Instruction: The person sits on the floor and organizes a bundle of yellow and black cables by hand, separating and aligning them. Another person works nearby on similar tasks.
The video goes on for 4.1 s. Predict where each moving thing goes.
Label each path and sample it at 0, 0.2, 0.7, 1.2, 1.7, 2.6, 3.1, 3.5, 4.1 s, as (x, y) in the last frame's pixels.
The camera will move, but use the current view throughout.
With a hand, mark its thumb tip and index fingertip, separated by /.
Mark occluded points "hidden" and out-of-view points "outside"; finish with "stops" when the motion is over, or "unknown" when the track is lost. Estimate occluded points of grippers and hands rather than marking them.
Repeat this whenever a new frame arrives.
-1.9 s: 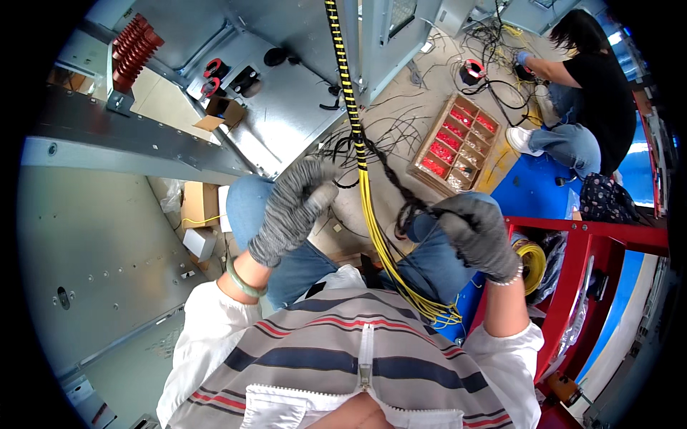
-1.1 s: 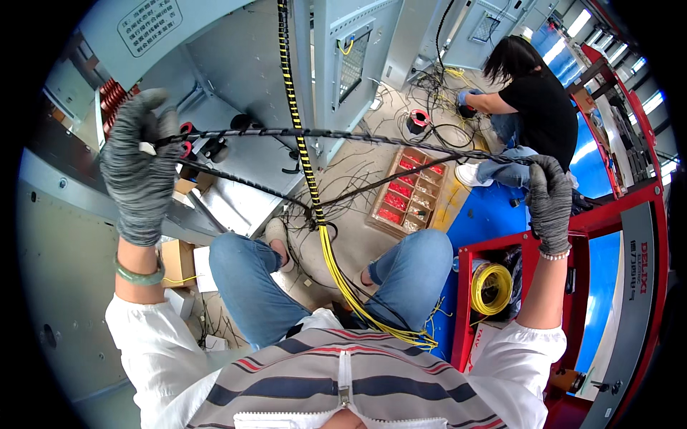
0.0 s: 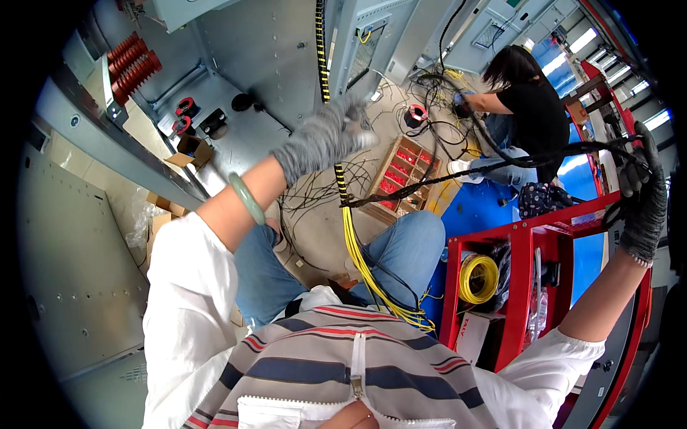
black spiral cable wrap: (505, 164) (501, 178) (442, 161) (455, 126) (472, 154) (404, 65) (293, 180) (454, 171) (273, 192)
left hand: (370, 142)/(364, 123) (369, 205)/(378, 183) (372, 131)/(373, 108) unknown
right hand: (648, 154)/(638, 127) (644, 161)/(632, 131) (623, 162)/(612, 145) (555, 147)/(547, 142) (555, 141)/(544, 134) (585, 166)/(580, 164) (572, 151)/(567, 150) (565, 137)/(545, 126) (475, 211)/(470, 203)

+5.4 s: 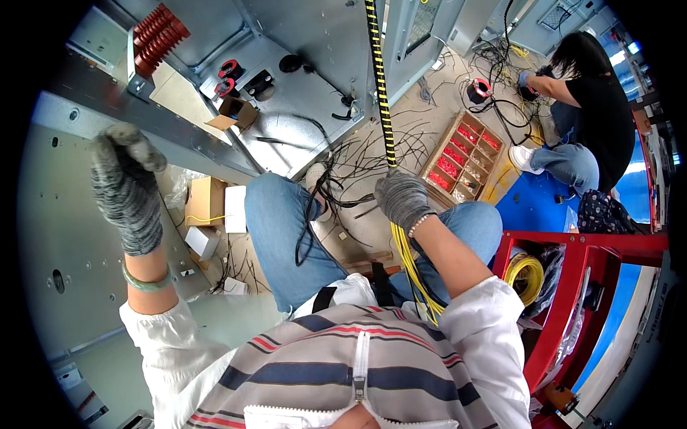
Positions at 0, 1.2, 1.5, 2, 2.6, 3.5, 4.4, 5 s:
black spiral cable wrap: (320, 193) (381, 210) (383, 220) (278, 160) (289, 187) (304, 161) (341, 209) (360, 211)
left hand: (101, 148)/(135, 132) (377, 215)/(378, 193) (383, 219)/(381, 213) (152, 176)/(155, 162) (113, 267)/(119, 266) (240, 184)/(245, 195) (321, 201)/(314, 174) (353, 234)/(346, 218)
right hand: (383, 196)/(384, 190) (395, 216)/(394, 206) (388, 209)/(390, 199) (419, 192)/(421, 188) (432, 171)/(425, 176) (440, 171)/(429, 175) (428, 172)/(419, 175) (429, 168)/(419, 172)

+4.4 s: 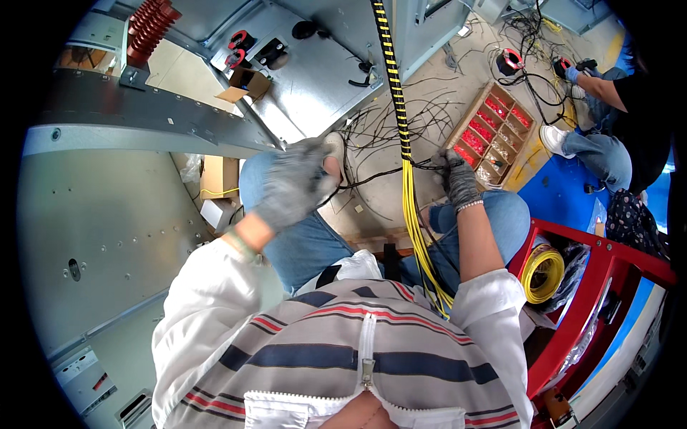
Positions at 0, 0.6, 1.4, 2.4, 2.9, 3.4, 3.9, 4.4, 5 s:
black spiral cable wrap: (349, 188) (372, 189) (274, 168) (346, 166) (333, 153) (333, 153) (334, 150) (338, 152) (431, 193)
yellow cable bundle: (407, 162) (407, 162) (407, 162) (406, 159) (389, 156) (395, 159) (395, 164) (396, 162) (409, 172)
left hand: (324, 182)/(316, 151) (363, 213)/(357, 195) (172, 177)/(178, 181) (401, 157)/(409, 161) (398, 147)/(395, 146) (398, 152)/(397, 148) (387, 164)/(392, 153) (377, 166)/(376, 162) (420, 223)/(417, 211)
right hand: (448, 148)/(438, 150) (449, 143)/(438, 147) (418, 176)/(414, 160) (419, 172)/(421, 164) (406, 219)/(413, 204) (383, 208)/(391, 192) (399, 185)/(383, 197) (392, 182)/(401, 176) (415, 175)/(409, 174)

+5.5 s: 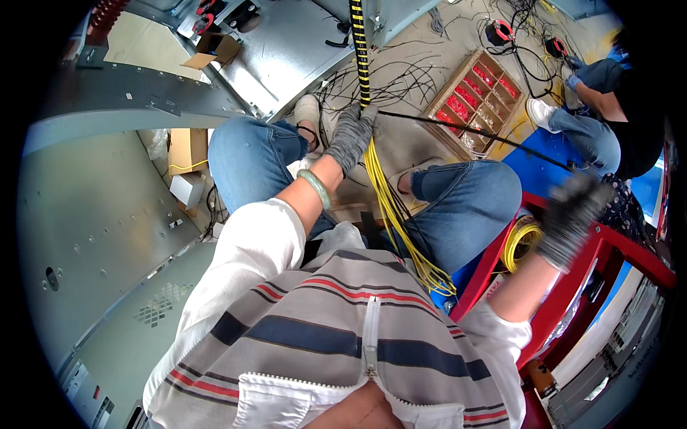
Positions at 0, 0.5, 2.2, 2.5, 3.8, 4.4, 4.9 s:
black spiral cable wrap: (488, 134) (455, 145) (511, 157) hidden hidden (445, 138) (402, 105)
left hand: (374, 109)/(372, 114) (364, 106)/(362, 105) (366, 112)/(365, 116) (362, 115)/(361, 113) (376, 125)/(366, 120) (368, 118)/(358, 114) (371, 119)/(360, 115)
right hand: (599, 186)/(581, 169) (605, 169)/(608, 150) (655, 265)/(651, 229) unknown

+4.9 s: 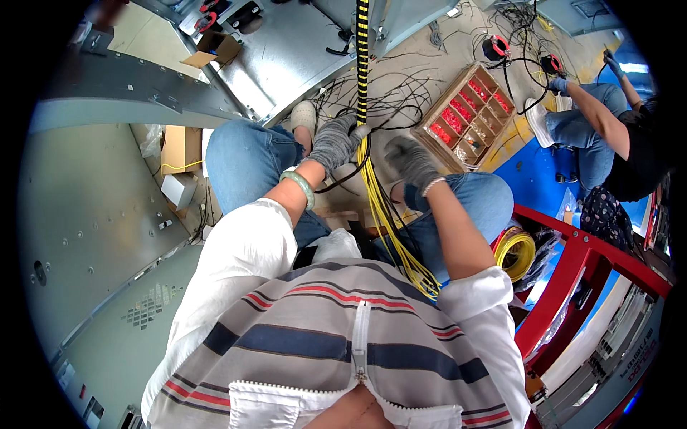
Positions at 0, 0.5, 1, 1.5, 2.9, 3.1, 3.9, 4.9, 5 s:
black spiral cable wrap: (403, 120) (403, 120) (403, 120) (403, 120) (417, 137) (388, 158) hidden (422, 131) (422, 130)
yellow cable bundle: (362, 130) (362, 129) (360, 131) (361, 123) (394, 131) (395, 136) (354, 123) (368, 133) (363, 133)
left hand: (367, 128)/(356, 124) (367, 130)/(357, 127) (365, 132)/(357, 131) (368, 119)/(357, 116) (405, 186)/(400, 185) (375, 136)/(371, 130) (360, 118)/(352, 113) (359, 134)/(358, 124) (358, 135)/(358, 125)
right hand: (388, 154)/(385, 150) (361, 166)/(363, 162) (457, 90)/(460, 84) (355, 203)/(356, 204) (386, 126)/(387, 130) (408, 130)/(389, 134) unknown

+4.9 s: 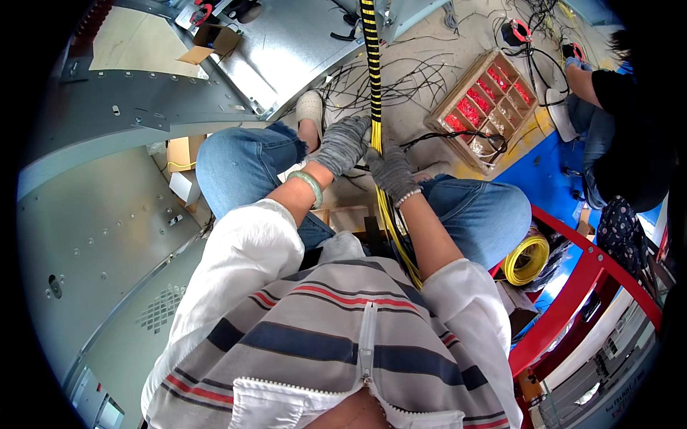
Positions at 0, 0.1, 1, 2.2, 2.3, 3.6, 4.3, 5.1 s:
black spiral cable wrap: (435, 134) (435, 133) (439, 145) (516, 145) (519, 145) (437, 166) (510, 155) (448, 132)
yellow cable bundle: (377, 130) (372, 130) (388, 133) (360, 122) (360, 123) (392, 147) (366, 128) (357, 137)
left hand: (367, 132)/(366, 120) (366, 133)/(366, 121) (400, 165)/(388, 160) (363, 120)/(356, 111) (363, 119)/(355, 108) (408, 208)/(401, 199) (372, 128)/(370, 130) (352, 141)/(358, 131)
right hand: (369, 150)/(375, 144) (367, 148)/(370, 144) (387, 137)/(386, 135) unknown

